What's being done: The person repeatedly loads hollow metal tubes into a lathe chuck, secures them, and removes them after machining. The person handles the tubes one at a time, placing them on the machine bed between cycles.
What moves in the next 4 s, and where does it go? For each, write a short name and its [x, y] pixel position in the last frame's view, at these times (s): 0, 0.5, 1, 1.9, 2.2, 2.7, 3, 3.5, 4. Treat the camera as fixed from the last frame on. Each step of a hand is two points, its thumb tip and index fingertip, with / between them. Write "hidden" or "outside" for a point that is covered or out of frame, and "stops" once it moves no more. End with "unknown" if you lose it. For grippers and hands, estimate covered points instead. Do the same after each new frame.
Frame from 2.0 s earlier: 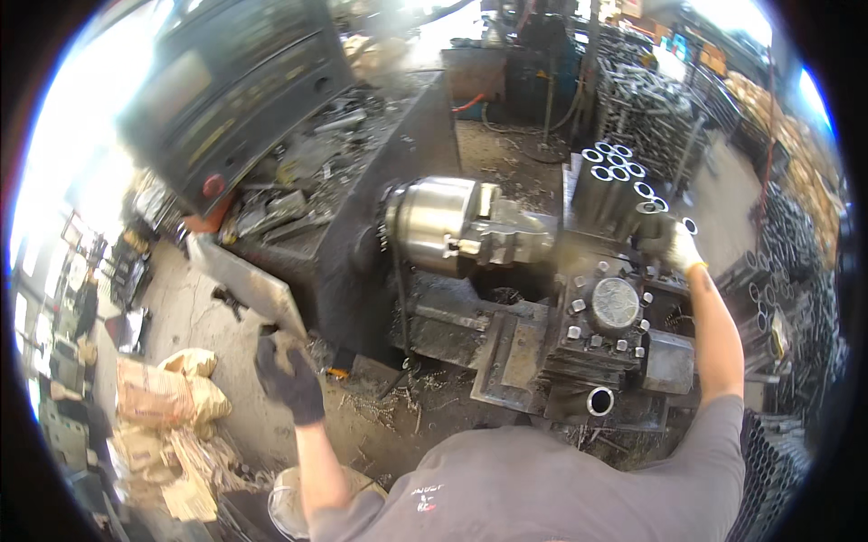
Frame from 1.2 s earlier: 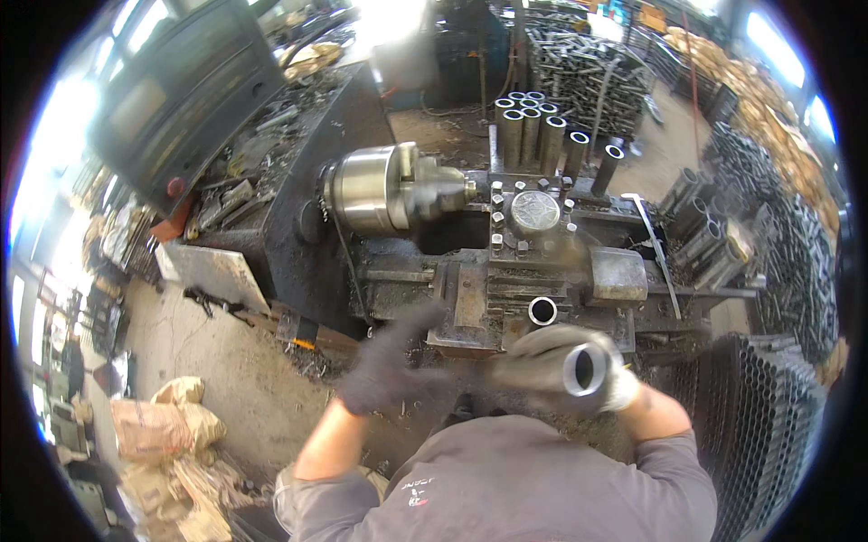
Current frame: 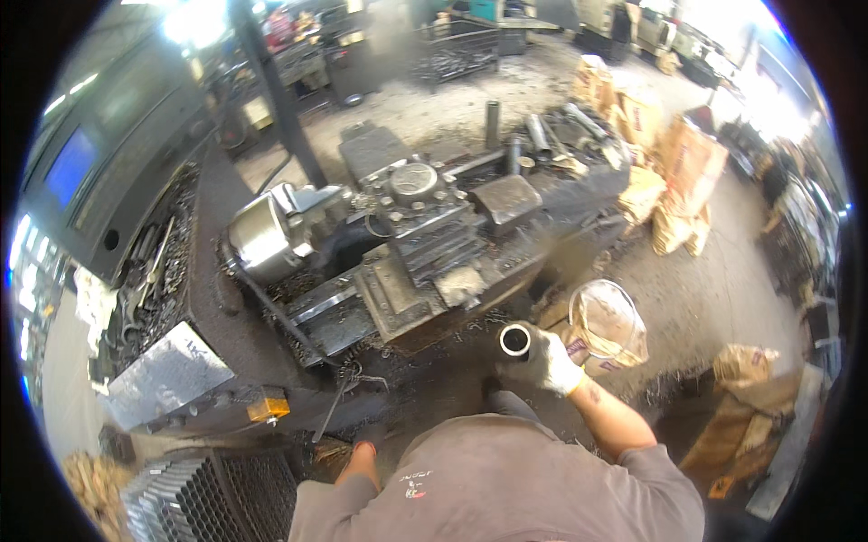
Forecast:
hollow steel tube: [514, 348] [459, 267] stops
hollow steel tube: [345, 203] [345, 203] [345, 203] [345, 203] [351, 202] [360, 200] [418, 123] [608, 327] hidden
left hand: [382, 424]/[373, 426] [305, 459]/[305, 468] [273, 442]/[273, 444] [346, 314]/[327, 300] [358, 214]/[348, 189] [359, 205]/[345, 186] [355, 212]/[349, 187] stops
right hand: [502, 367]/[506, 332] [479, 273]/[464, 251] [375, 192]/[358, 198] [370, 202]/[356, 194] [365, 214]/[353, 209] [384, 210]/[383, 210] [441, 159]/[442, 144] [601, 337]/[606, 339] [515, 242]/[503, 218]

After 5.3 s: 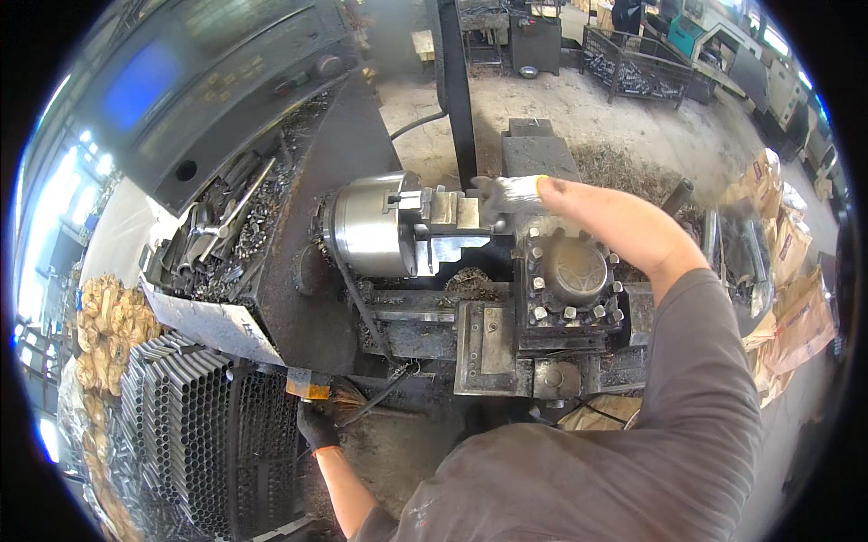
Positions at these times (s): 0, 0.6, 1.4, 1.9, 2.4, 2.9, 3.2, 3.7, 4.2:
hollow steel tube: hidden hidden hidden hidden hidden hidden hidden [215, 524] outside
hollow steel tube: hidden hidden hidden hidden hidden hidden hidden [201, 531] outside
left hand: [308, 399]/[315, 399] [291, 357]/[269, 347] [407, 338]/[389, 313] outside outside outside outside outside outside
right hand: [498, 227]/[484, 205] [535, 399]/[534, 382] [494, 427]/[485, 419] [368, 497]/[367, 490] [260, 511]/[257, 510] [167, 486]/[168, 484] [167, 472]/[168, 468] [191, 514]/[201, 519] outside

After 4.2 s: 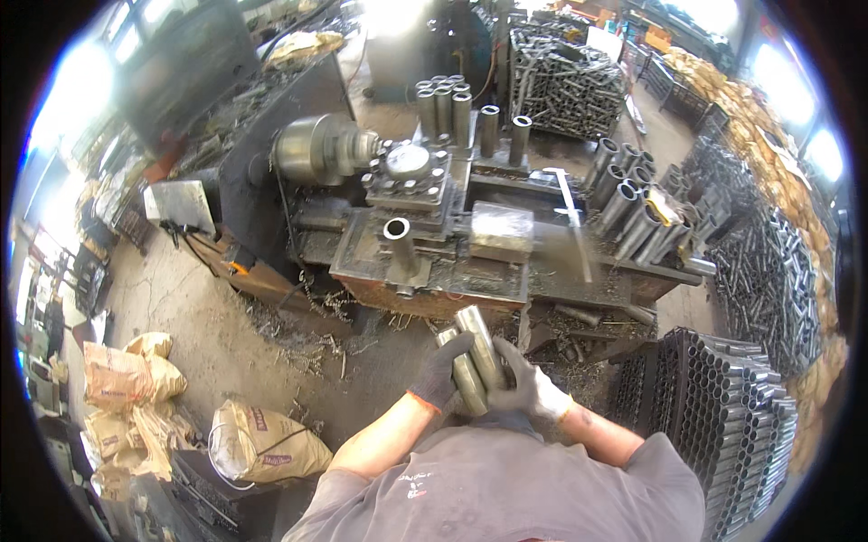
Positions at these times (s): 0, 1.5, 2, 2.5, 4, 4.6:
hollow steel tube: [462, 371] [390, 235] stops
hollow steel tube: [481, 348] [412, 241] stops
left hand: [470, 340]/[479, 334] [237, 288]/[235, 291] [261, 306]/[266, 310] [288, 293]/[289, 296] [330, 245]/[333, 242] [337, 234]/[339, 228]
right hand: [490, 393]/[494, 344] [390, 166]/[385, 152] [398, 168]/[388, 166] [384, 174]/[383, 177] [384, 179]/[389, 185] [384, 176]/[391, 183]

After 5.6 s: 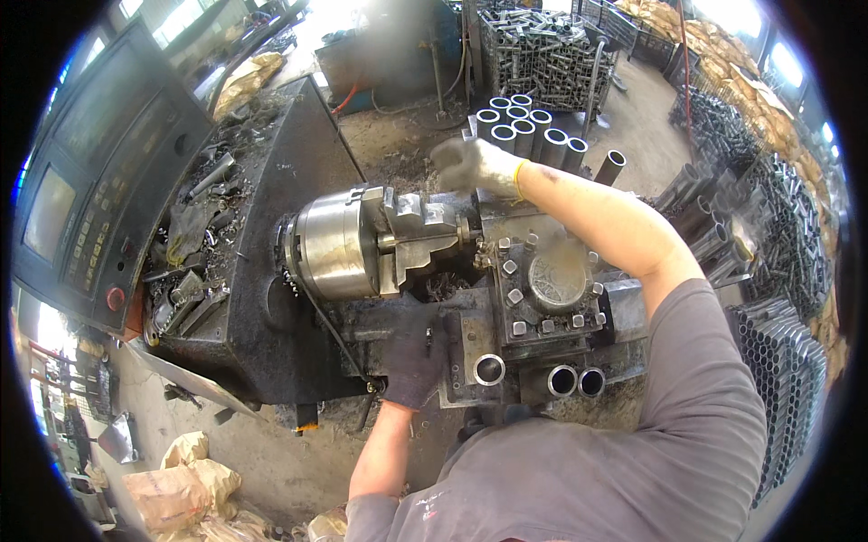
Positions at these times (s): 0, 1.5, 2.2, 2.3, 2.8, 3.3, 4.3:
hollow steel tube: [458, 232] [516, 226] hidden hidden hidden hidden [540, 203]
hollow steel tube: [488, 373] [488, 373] [461, 341] [456, 323] [496, 224] [488, 232] [459, 221]
left hand: [446, 344]/[442, 323] [465, 236]/[461, 212] [496, 352]/[478, 337] [495, 333]/[476, 320] [423, 354]/[411, 346] [307, 437]/[325, 436] [268, 434]/[253, 438]
right hand: [452, 194]/[443, 178] [543, 240]/[543, 237] [516, 226]/[483, 201] [509, 245]/[461, 224] [537, 223]/[539, 208] [521, 242]/[518, 231] [555, 220]/[555, 208]

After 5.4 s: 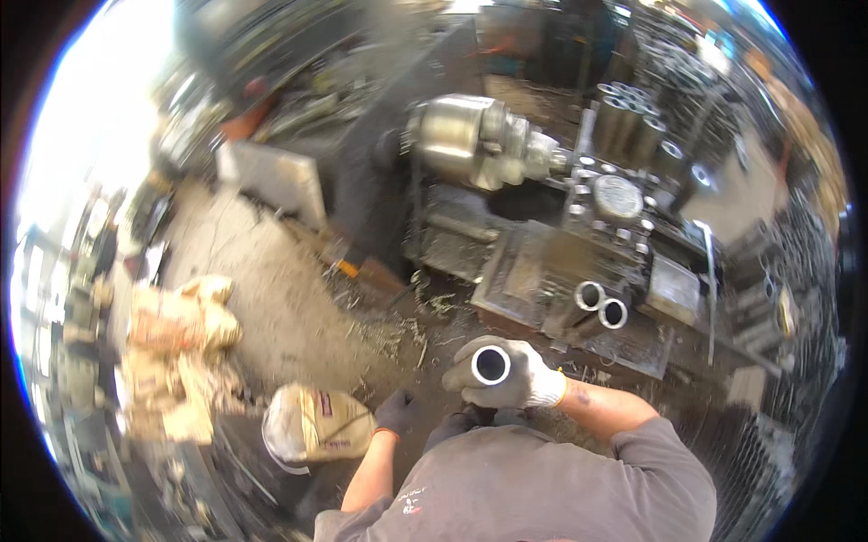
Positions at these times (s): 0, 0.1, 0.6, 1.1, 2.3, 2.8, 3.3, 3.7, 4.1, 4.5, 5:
hollow steel tube: hidden hidden hidden outside outside outside outside outside [261, 458] hidden hidden
hollow steel tube: [488, 373] [474, 384] [332, 523] outside outside outside outside outside outside outside outside
left hand: [420, 407]/[409, 401] [396, 450]/[387, 452] [430, 530]/[431, 531] outside outside outside outside outside outside outside outside
right hand: [470, 393]/[464, 367] [462, 406]/[457, 379] [354, 526]/[335, 512] outside outside outside outside outside [271, 456]/[273, 447] [257, 526]/[252, 524] outside

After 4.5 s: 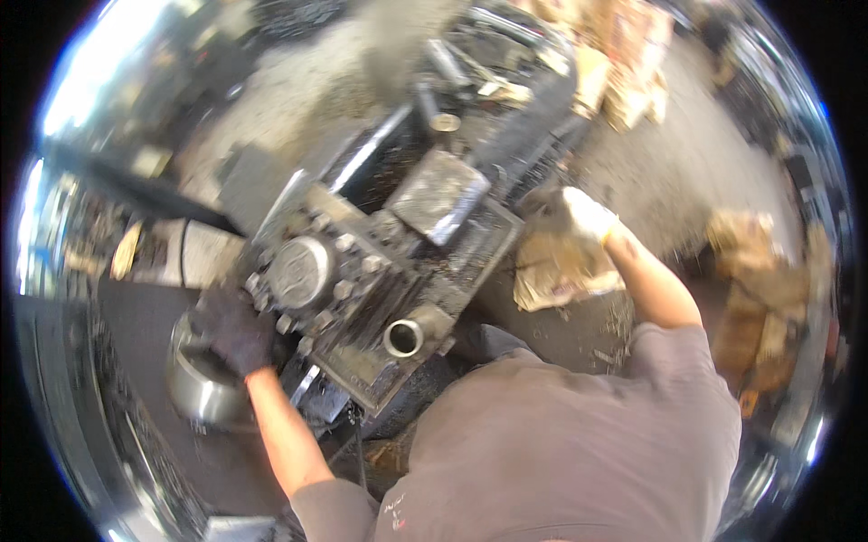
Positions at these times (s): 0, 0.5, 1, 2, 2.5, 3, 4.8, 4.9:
hollow steel tube: [414, 332] [292, 333] [279, 254] [237, 297] [237, 297] hidden hidden hidden
left hand: [258, 312]/[228, 275] [327, 428]/[319, 420] [330, 520]/[340, 509] [145, 409]/[112, 415] [221, 391]/[198, 389] [598, 470]/[598, 461] [624, 373]/[624, 370] [629, 371]/[632, 369]
right hand: [543, 235]/[533, 213] [320, 289]/[287, 279] [309, 229]/[303, 222] [407, 344]/[385, 345] [430, 367]/[411, 368] [430, 455]/[425, 456] outside outside

